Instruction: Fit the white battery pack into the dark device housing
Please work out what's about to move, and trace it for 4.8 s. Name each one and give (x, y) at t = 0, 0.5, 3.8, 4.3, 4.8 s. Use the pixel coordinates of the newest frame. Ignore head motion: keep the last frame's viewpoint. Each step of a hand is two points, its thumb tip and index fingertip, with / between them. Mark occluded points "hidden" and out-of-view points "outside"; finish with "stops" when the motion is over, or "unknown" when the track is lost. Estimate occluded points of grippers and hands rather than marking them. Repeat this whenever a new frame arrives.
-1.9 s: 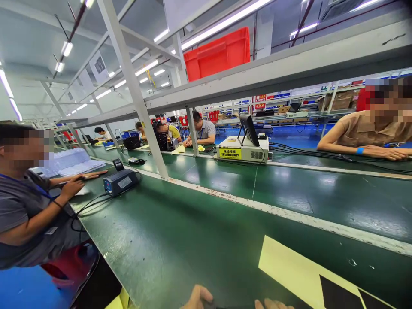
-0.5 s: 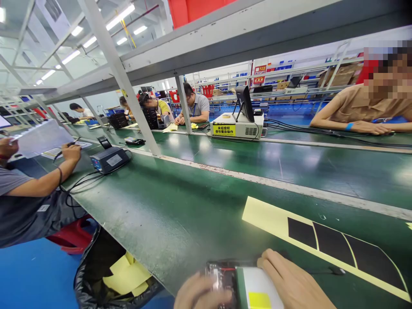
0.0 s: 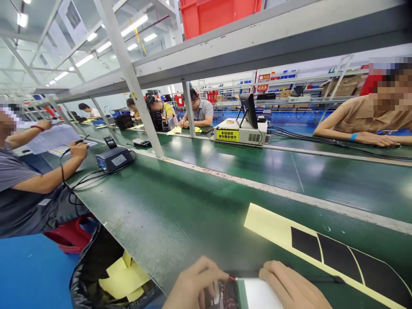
dark device housing with white battery pack: (243, 294) (240, 295) (229, 279) (229, 277) (229, 273)

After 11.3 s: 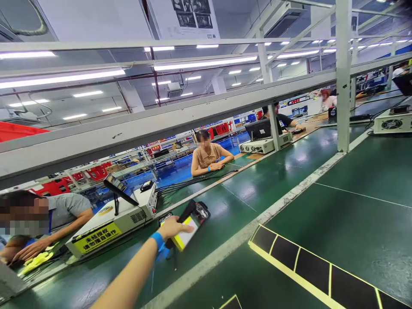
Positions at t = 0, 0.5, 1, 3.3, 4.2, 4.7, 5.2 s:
dark device housing with white battery pack: (189, 227) (205, 192) stops

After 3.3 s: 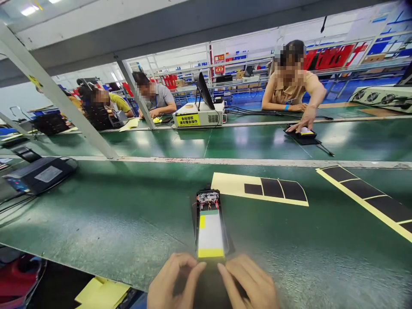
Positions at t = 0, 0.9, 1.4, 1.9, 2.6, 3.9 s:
dark device housing with white battery pack: (210, 227) (210, 227) (208, 226) (208, 224) (210, 241) (215, 245)
right hand: (227, 263)/(224, 279) (227, 261)/(224, 275) (219, 259)/(231, 266) (229, 244)/(232, 262) (222, 262)/(222, 220) (228, 261)/(230, 235)

